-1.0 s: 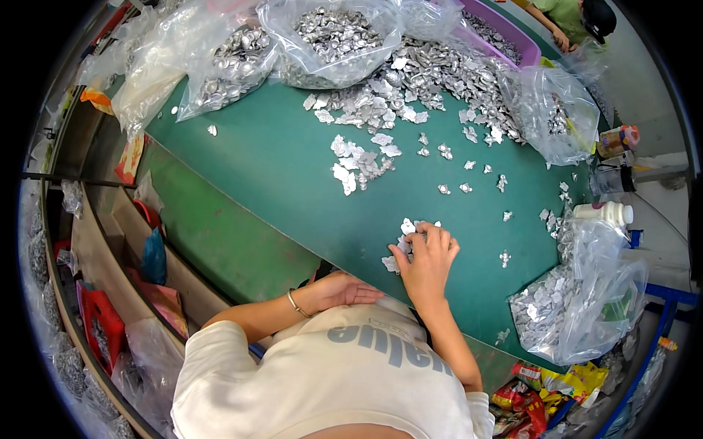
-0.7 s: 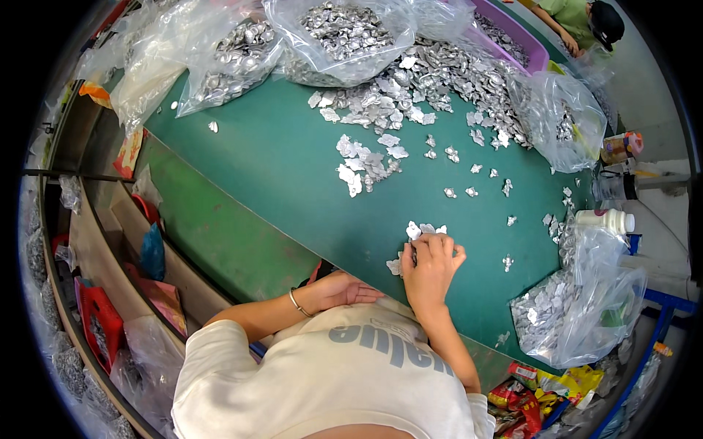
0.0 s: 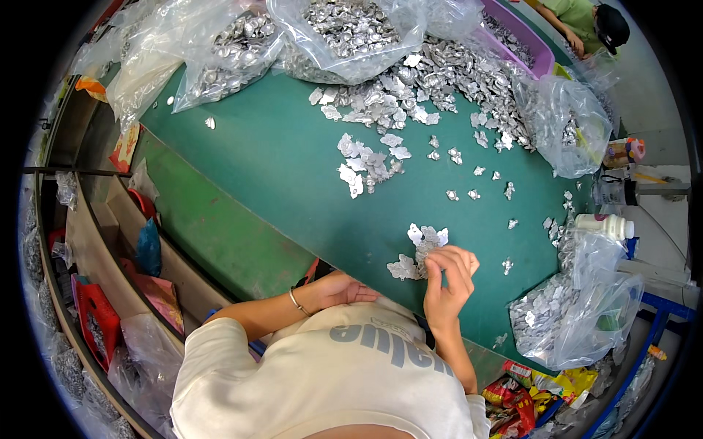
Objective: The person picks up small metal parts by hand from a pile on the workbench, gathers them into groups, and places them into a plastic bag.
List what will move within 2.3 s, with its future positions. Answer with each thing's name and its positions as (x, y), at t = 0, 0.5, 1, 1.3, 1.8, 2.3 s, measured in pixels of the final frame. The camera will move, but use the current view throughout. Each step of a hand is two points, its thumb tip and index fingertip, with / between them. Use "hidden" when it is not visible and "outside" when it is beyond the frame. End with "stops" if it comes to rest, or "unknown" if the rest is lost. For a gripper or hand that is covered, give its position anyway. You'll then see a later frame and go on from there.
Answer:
small bunch of flat silver metal parts: (417, 251) (417, 251) (417, 251) (415, 260) (380, 292) (365, 308)
left hand: (372, 270)/(383, 273) (371, 264)/(383, 269) (371, 266)/(384, 272) (378, 263)/(399, 279) (366, 258)/(394, 271) (359, 275)/(371, 282)
right hand: (428, 258)/(429, 257) (470, 195)/(461, 199) (443, 223)/(443, 199) (419, 266)/(420, 235) (371, 305)/(368, 278) (378, 309)/(373, 299)

